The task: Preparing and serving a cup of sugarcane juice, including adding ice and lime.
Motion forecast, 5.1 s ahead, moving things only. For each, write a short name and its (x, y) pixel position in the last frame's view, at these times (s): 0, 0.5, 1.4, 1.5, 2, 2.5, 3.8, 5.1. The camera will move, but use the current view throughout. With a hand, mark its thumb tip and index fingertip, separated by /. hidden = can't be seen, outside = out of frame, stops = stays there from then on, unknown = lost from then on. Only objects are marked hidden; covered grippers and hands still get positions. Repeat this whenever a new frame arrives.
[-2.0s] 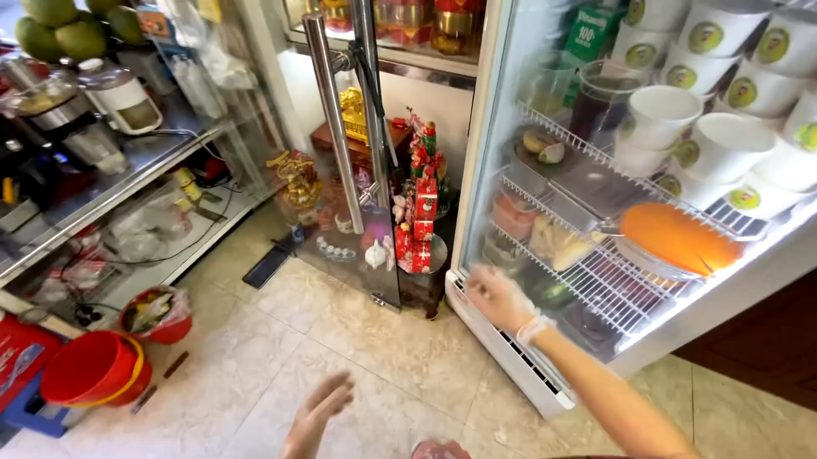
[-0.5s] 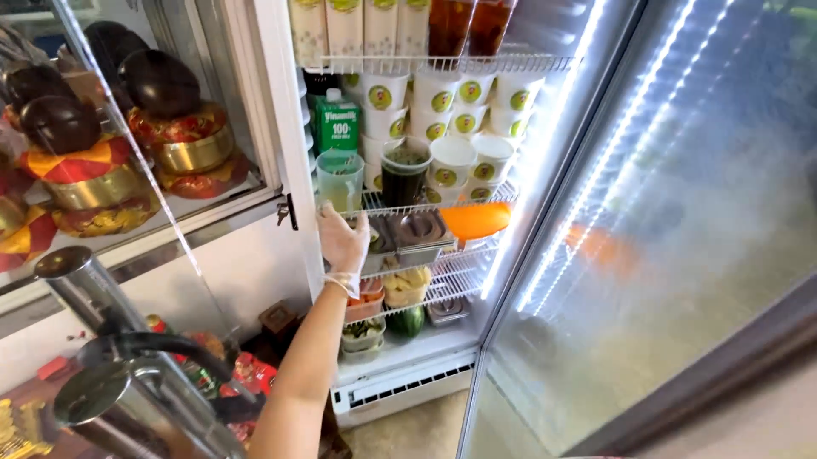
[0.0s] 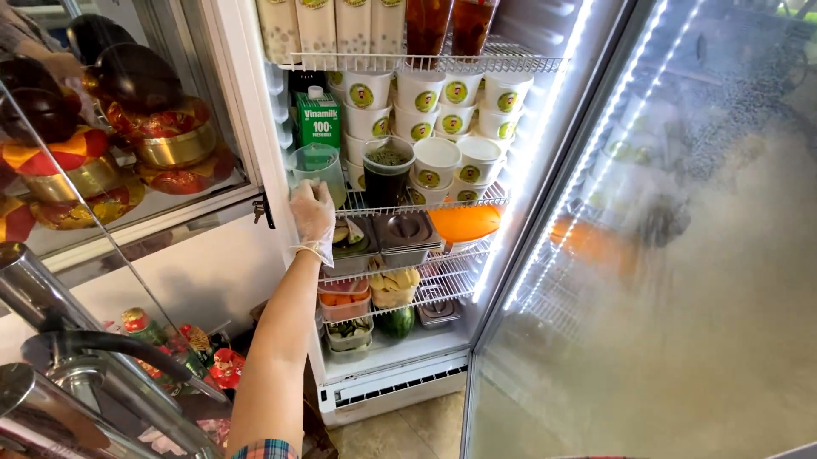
plastic measuring jug with yellow juice: (317, 175) (382, 348) hidden hidden hidden hidden hidden hidden
left hand: (327, 181)/(320, 184) (376, 382)/(370, 375) unknown

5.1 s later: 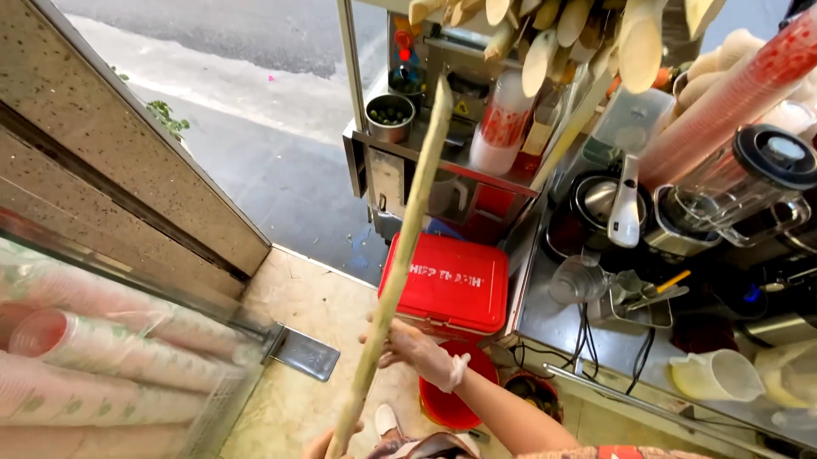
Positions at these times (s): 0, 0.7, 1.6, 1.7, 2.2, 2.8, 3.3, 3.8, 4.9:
peeled sugarcane stalk: (396, 274) (448, 196) (468, 129) (474, 135) (468, 150) (525, 141) (745, 145) stops
clear red-printed plastic cup: hidden hidden hidden hidden hidden hidden hidden (585, 232) (441, 399)
red cooler lid: (446, 280) (446, 280) (446, 280) (446, 280) (446, 280) (446, 280) (446, 280) (446, 280) (504, 334)
left hand: (355, 454)/(355, 424) (398, 286)/(404, 294) (424, 180)/(418, 200) (427, 187)/(424, 206) (425, 192)/(419, 215) (509, 191)/(493, 171) (731, 235)/(731, 227) (543, 245)/(540, 236) (441, 361)/(420, 348)
right hand: (391, 334)/(369, 322) (443, 277)/(444, 258) unknown

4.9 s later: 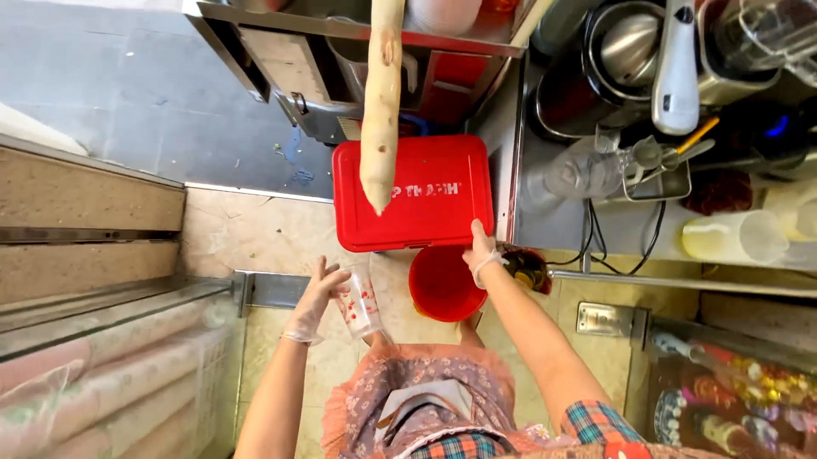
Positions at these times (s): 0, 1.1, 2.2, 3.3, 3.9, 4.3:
clear red-printed plastic cup: (357, 301) (341, 256) (324, 220) (318, 226) (327, 225) (335, 215)
red cooler lid: (412, 191) (445, 112) (427, 56) stops
white plastic ice scoop: hidden hidden (424, 196) (395, 192) (381, 201) (382, 200)
left hand: (342, 270)/(321, 255) (346, 257)/(315, 208) (337, 236)/(300, 202) (333, 243)/(293, 209) (342, 240)/(306, 207) (353, 218)/(319, 192)
right hand: (476, 219)/(483, 232) (531, 132)/(530, 124) (449, 191)/(431, 178) (409, 193)/(392, 177) (394, 195)/(385, 188) (397, 194)/(389, 183)

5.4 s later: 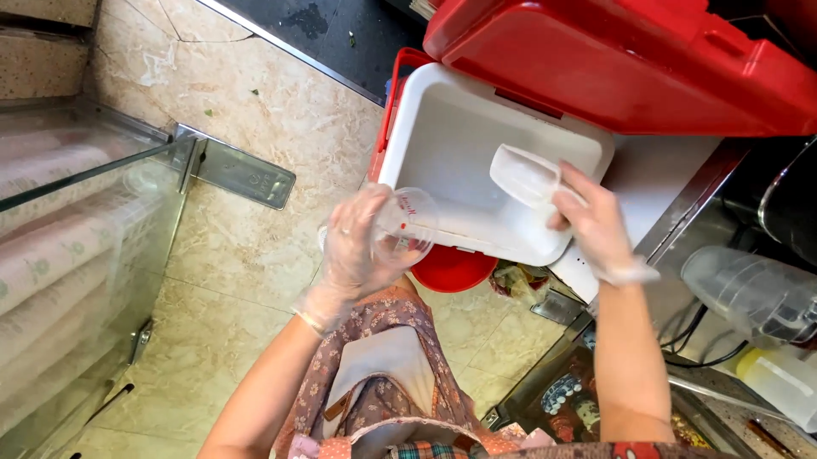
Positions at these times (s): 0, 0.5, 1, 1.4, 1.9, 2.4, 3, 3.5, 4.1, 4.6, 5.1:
clear red-printed plastic cup: (401, 226) (352, 240) (345, 245) (352, 242) (366, 224) (367, 226) (389, 216) (443, 198) (418, 266) (613, 257) (632, 222)
white plastic ice scoop: (525, 176) (472, 160) (454, 172) (438, 182) (431, 186) (432, 186) (473, 191) (521, 220) (529, 232) (716, 260) (714, 212)
left hand: (418, 248)/(389, 194) (370, 251)/(319, 211) (365, 262)/(314, 214) (369, 255)/(322, 212) (385, 242)/(341, 196) (386, 242)/(341, 199) (405, 238)/(373, 188) (455, 245)/(440, 169) (434, 315)/(429, 244) (618, 305)/(648, 255) (562, 209)/(571, 166)
right hand: (553, 202)/(558, 170) (483, 172)/(483, 152) (459, 176)/(443, 146) (453, 188)/(436, 166) (457, 196)/(443, 167) (456, 193)/(447, 161) (510, 199)/(487, 176) (567, 249)/(547, 221) (549, 273)/(552, 248) (713, 294)/(720, 281) (641, 290)/(650, 276)

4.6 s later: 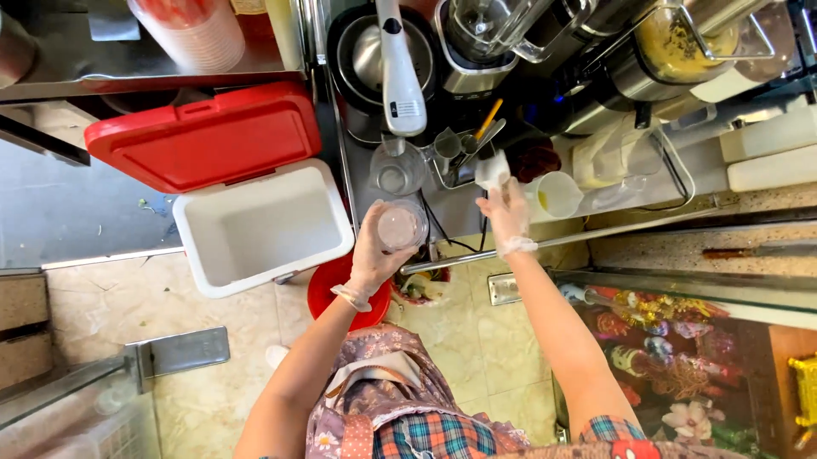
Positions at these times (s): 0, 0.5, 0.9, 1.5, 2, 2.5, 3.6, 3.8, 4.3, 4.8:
clear red-printed plastic cup: (400, 226) (446, 247) stops
white plastic ice scoop: (492, 171) (507, 204) stops
small green lime: hidden hidden hidden hidden (116, 101) (329, 273) hidden hidden (340, 300) (439, 294)
knife with orange-yellow handle: (488, 120) (488, 120) (488, 120) (488, 120) (488, 120) (488, 120) (488, 120) (488, 120) (488, 120) (554, 154)
left hand: (415, 255)/(383, 208) (267, 226)/(228, 201) outside outside/(2, 5) (90, 95)/(111, 86) (325, 275)/(329, 264) (337, 302)/(333, 293) (330, 300)/(324, 291) (347, 306)/(342, 296) (434, 302)/(429, 282)
right hand: (497, 195)/(508, 182) (433, 232)/(433, 218) (295, 241)/(290, 226) (281, 241)/(279, 231) (271, 255)/(271, 246) (426, 330)/(422, 318) (436, 335)/(433, 324) (455, 340)/(451, 327) (514, 166)/(503, 155) (513, 165)/(512, 161)

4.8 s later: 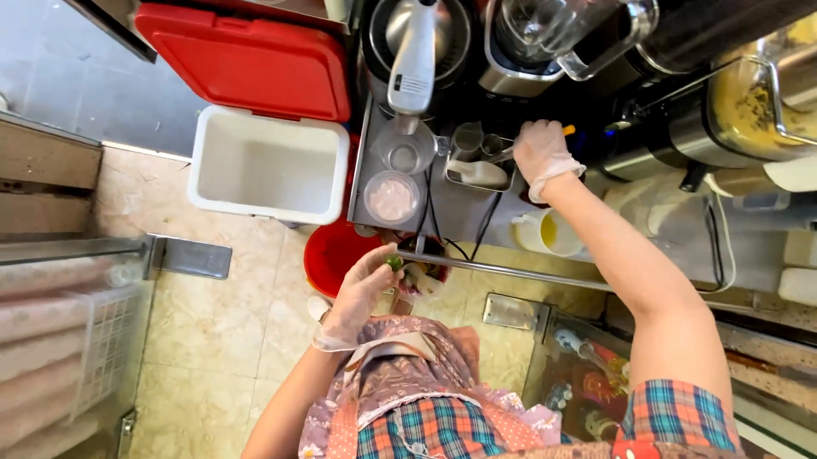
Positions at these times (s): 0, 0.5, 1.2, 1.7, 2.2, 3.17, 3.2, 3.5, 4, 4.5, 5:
small green lime: (396, 263) (454, 273) (440, 310) (437, 320) (424, 326) hidden hidden hidden (361, 238) (368, 279) (442, 229)
knife with orange-yellow handle: (566, 130) (483, 302) (451, 323) (439, 316) (417, 313) (541, 188) (541, 185) (578, 182) (544, 186) stops
small metal strainer: hidden hidden hidden hidden hidden hidden hidden (381, 281) (421, 214) (398, 214) (398, 214)
left hand: (386, 268)/(391, 247) (443, 280)/(453, 265) (432, 315)/(434, 307) (429, 323)/(426, 315) (415, 325)/(417, 326) (380, 241)/(367, 236) (378, 243)/(367, 239) (348, 283)/(358, 282) (351, 236)/(363, 225) (356, 265)/(374, 253) (351, 273)/(360, 259)
right hand: (530, 147)/(532, 143) (477, 314)/(473, 291) (457, 341)/(452, 310) (446, 336)/(442, 320) (431, 329)/(427, 322) (558, 227)/(550, 205) (561, 219)/(551, 198) (531, 190)/(521, 178) (494, 234)/(490, 216) (369, 296)/(368, 271) (442, 239)/(430, 215)

